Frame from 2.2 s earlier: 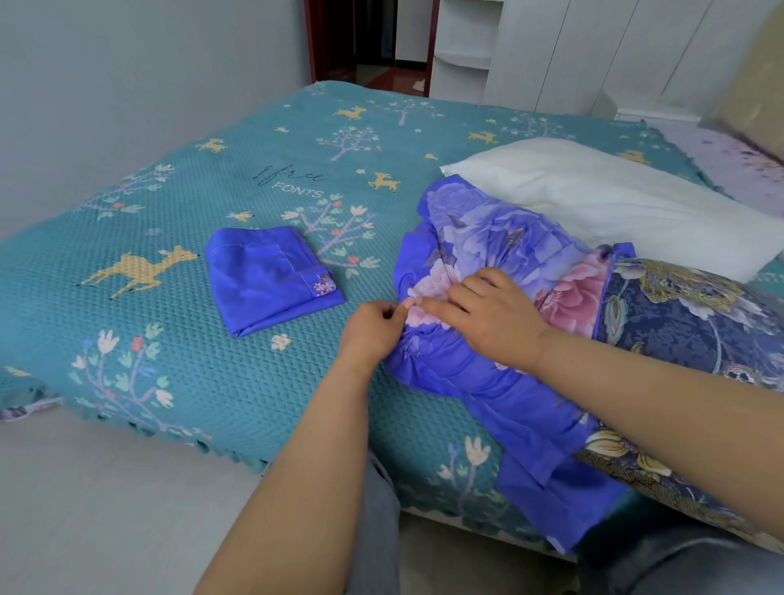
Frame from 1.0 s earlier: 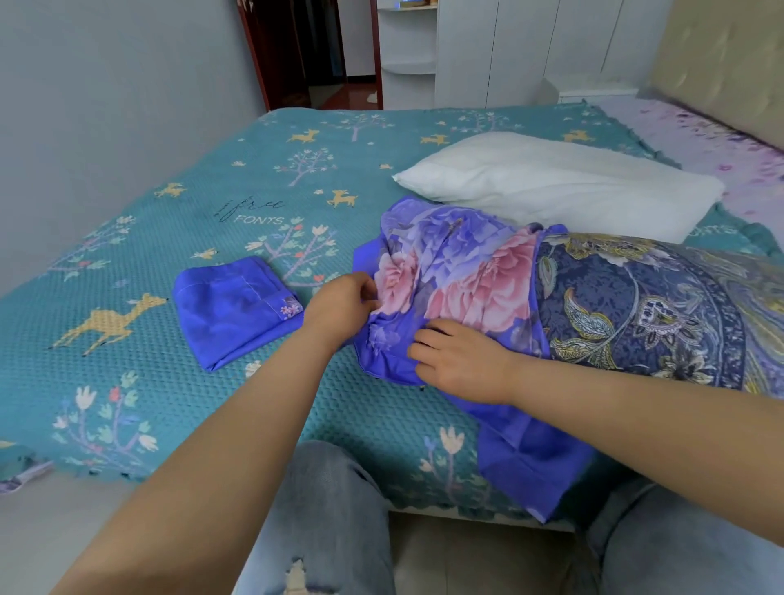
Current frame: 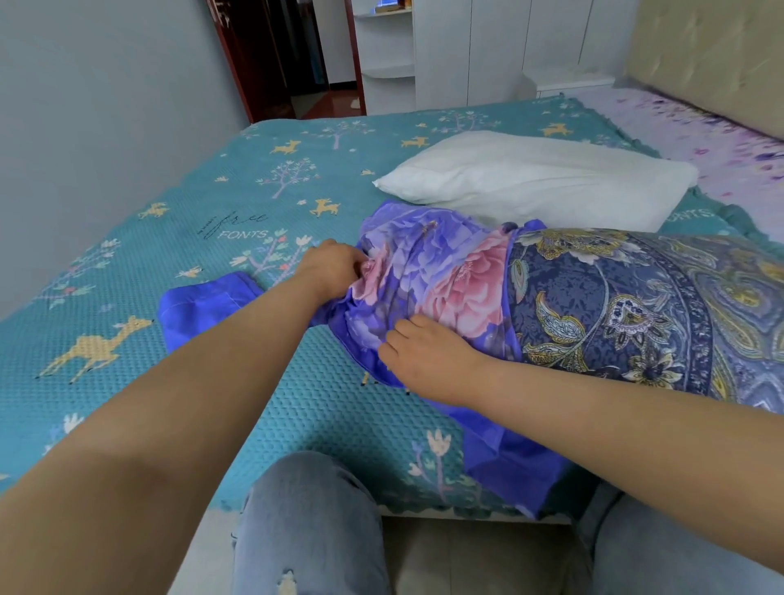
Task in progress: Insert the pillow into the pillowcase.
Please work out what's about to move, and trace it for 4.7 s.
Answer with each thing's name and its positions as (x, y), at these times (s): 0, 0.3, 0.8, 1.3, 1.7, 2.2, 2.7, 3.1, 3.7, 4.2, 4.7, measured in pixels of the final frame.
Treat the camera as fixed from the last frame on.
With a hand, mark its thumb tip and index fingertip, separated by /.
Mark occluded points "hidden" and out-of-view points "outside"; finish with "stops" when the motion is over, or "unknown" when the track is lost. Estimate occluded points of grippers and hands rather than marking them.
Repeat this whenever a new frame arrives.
purple floral pillowcase: (429, 292) (421, 297) (426, 308) (425, 316) (426, 316) (422, 312) (426, 313) (427, 313) (434, 312) (435, 310) (449, 322)
dark paisley pillow: (619, 313) (624, 314) (627, 309) (601, 312) (600, 309) (600, 309) (600, 309) (600, 309) (600, 309) (610, 303) (634, 315)
left hand: (356, 267)/(362, 275) (347, 261)/(345, 260) (350, 290)/(332, 297) (349, 324)/(320, 334) (334, 353)/(316, 363) (371, 383)/(375, 387) (412, 381)/(411, 397) (384, 372)/(365, 373) (406, 382)/(403, 393) (339, 349)/(316, 345) (377, 300)/(381, 312)
right hand: (406, 357)/(410, 359) (453, 388)/(444, 372) (425, 360)/(438, 334) (376, 339)/(381, 301) (383, 342)/(392, 311) (389, 370)/(393, 363) (413, 356)/(406, 358) (412, 356)/(404, 361) (413, 354)/(393, 360) (432, 352)/(429, 344) (456, 265)/(485, 238)

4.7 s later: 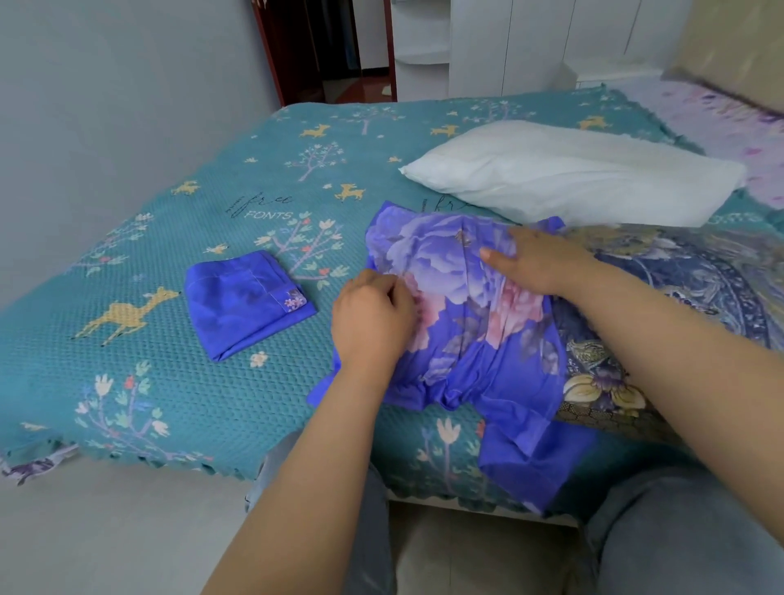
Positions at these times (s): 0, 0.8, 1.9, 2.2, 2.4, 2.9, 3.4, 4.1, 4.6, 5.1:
purple floral pillowcase: (466, 309) (422, 288) (456, 319) (457, 326) (461, 321) (465, 336) (475, 337) (476, 328) (453, 295) (447, 297)
dark paisley pillow: (662, 313) (676, 323) (688, 322) (715, 314) (723, 315) (712, 331) (726, 336) (707, 361) (721, 328) (704, 310)
left hand: (395, 282)/(398, 294) (484, 252)/(492, 261) (405, 231)/(382, 208) (430, 202)/(419, 206) (435, 193)/(419, 200) (400, 203)/(415, 226) (429, 182)/(406, 205) (370, 192)/(370, 217) (308, 170)/(318, 207) (356, 228)/(335, 261)
right hand: (477, 253)/(509, 227) (498, 278)/(507, 298) (515, 232)/(507, 241) (494, 207)/(515, 243) (454, 163)/(476, 184) (494, 201)/(498, 209) (488, 186)/(500, 209) (594, 215)/(588, 214) (617, 152)/(651, 153) (609, 207)/(648, 202)

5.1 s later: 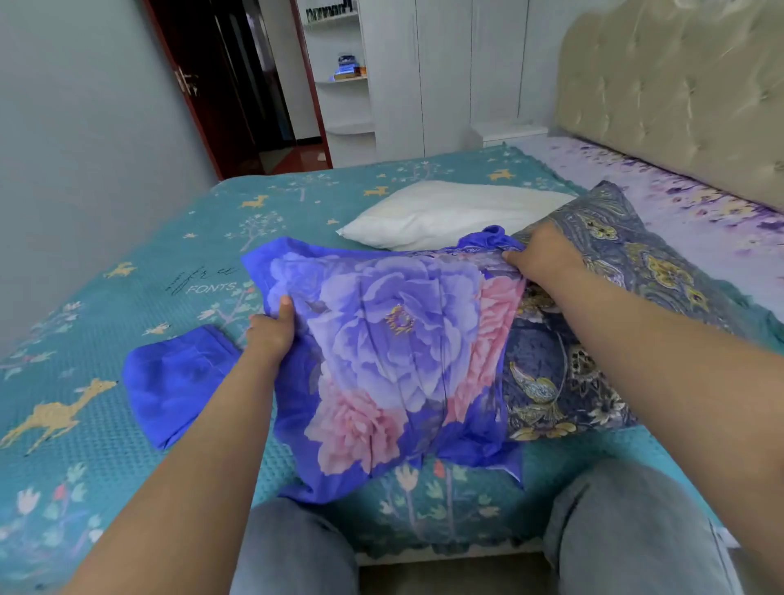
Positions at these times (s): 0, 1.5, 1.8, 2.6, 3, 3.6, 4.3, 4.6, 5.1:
purple floral pillowcase: (386, 350) (391, 346) (365, 328) (393, 387) (394, 386) (398, 341) (395, 348) (398, 353) (402, 364)
dark paisley pillow: (588, 331) (600, 337) (592, 347) (623, 356) (607, 345) (610, 357) (615, 357) (621, 356) (605, 366)
left hand: (294, 298)/(278, 331) (296, 345)/(290, 358) (231, 277)/(227, 284) (379, 342)/(341, 336) (402, 320)/(400, 333) (378, 292)/(367, 291) (353, 294)/(325, 287) (325, 264)/(321, 289) (314, 255)/(315, 283)
right hand: (505, 255)/(534, 248) (461, 400)/(461, 419) (494, 369)/(498, 369) (426, 319)/(468, 301) (449, 307)/(473, 328) (520, 291)/(502, 303) (489, 303)/(496, 326) (486, 318)/(492, 344) (470, 266)/(491, 267)

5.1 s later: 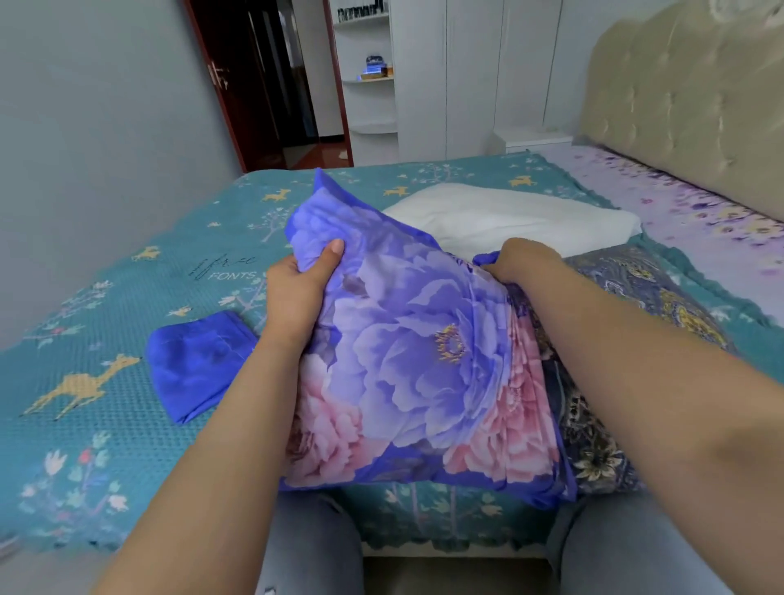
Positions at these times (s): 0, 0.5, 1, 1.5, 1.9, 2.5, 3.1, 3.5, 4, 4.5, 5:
purple floral pillowcase: (410, 356) (386, 359) (394, 376) (407, 356) (403, 346) (376, 316) (352, 335) (383, 331) (379, 334) (384, 331) (354, 337)
dark paisley pillow: (612, 368) (596, 370) (578, 370) (622, 375) (618, 356) (586, 301) (544, 314) (573, 315) (570, 314) (570, 315) (555, 317)
left hand: (331, 244)/(330, 271) (232, 256)/(256, 296) (430, 308)/(397, 310) (454, 312)/(438, 292) (308, 329)/(263, 350) (262, 326)/(251, 346) (359, 322)/(357, 299) (380, 317)/(364, 298) (405, 316)/(389, 324) (419, 299)/(403, 313) (454, 318)/(447, 331)
right hand: (482, 264)/(504, 266) (529, 223)/(549, 236) (462, 288)/(492, 290) (564, 282)/(559, 284) (493, 299)/(523, 307) (468, 260)/(487, 260) (442, 341)/(459, 360) (525, 323)/(523, 344) (501, 335)/(501, 357) (472, 338)/(485, 314) (459, 355)/(470, 338)

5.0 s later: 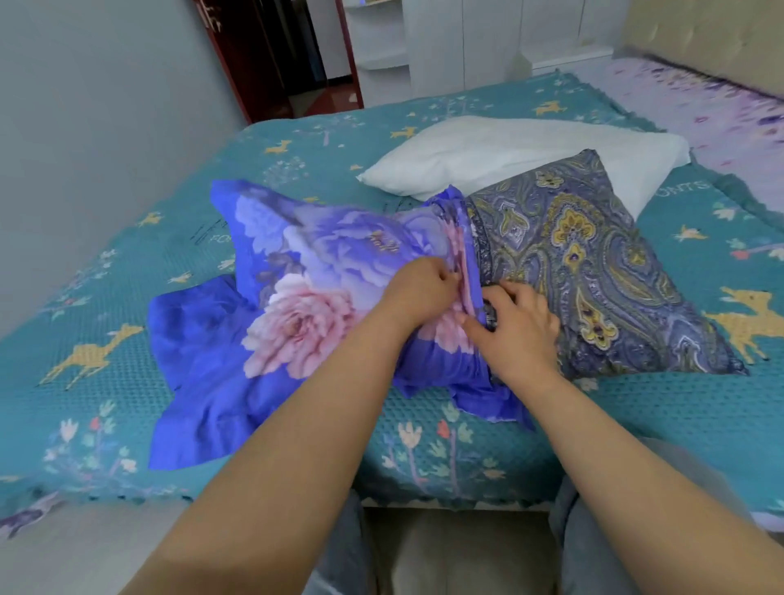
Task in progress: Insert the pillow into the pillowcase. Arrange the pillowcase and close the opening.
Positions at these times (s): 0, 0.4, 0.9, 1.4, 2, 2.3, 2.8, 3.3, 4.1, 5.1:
purple floral pillowcase: (343, 301) (345, 307) (349, 295) (367, 287) (352, 291) (428, 240) (467, 252) (419, 193) (431, 221) (444, 206)
dark paisley pillow: (576, 270) (580, 266) (576, 255) (593, 247) (554, 303) (430, 478) (458, 453) (449, 415) (452, 431) (448, 467)
left hand: (456, 275)/(446, 291) (412, 381)/(401, 293) (301, 354)/(283, 288) (276, 307)/(278, 283) (306, 285)/(302, 293) (336, 228)/(340, 230) (399, 318)/(382, 284) (317, 278)/(314, 263) (405, 286)/(399, 294) (396, 337)/(400, 314)
right hand: (461, 317)/(476, 297) (490, 306)/(504, 322) (460, 357)/(487, 357) (528, 326)/(548, 335) (481, 289)/(495, 281) (321, 410)/(351, 376) (518, 311)/(538, 288) (520, 253)/(528, 234) (462, 279)/(470, 277) (464, 353)/(465, 349)

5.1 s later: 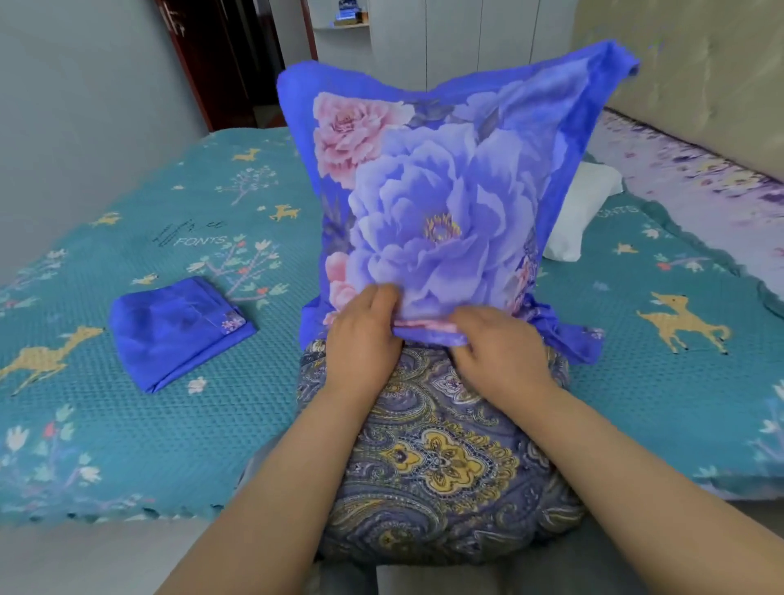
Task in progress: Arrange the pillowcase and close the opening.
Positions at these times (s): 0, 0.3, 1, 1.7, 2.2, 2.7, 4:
purple floral pillowcase: (435, 209) (406, 214) (374, 176) (265, 214) (392, 225) (433, 235) (376, 270)
dark paisley pillow: (439, 442) (441, 439) (410, 394) (401, 379) (450, 390) (451, 404) (438, 444)
left hand: (388, 327)/(393, 305) (391, 332)/(377, 343) (370, 241)/(378, 216) (330, 155)/(307, 184) (431, 296)/(414, 280) (353, 292)/(355, 290) (368, 354)/(356, 364)
right hand: (453, 338)/(451, 336) (524, 303)/(528, 285) (462, 248)/(446, 233) (438, 241)/(447, 249) (498, 279)/(486, 263) (512, 311)/(529, 321) (409, 266)/(434, 268)

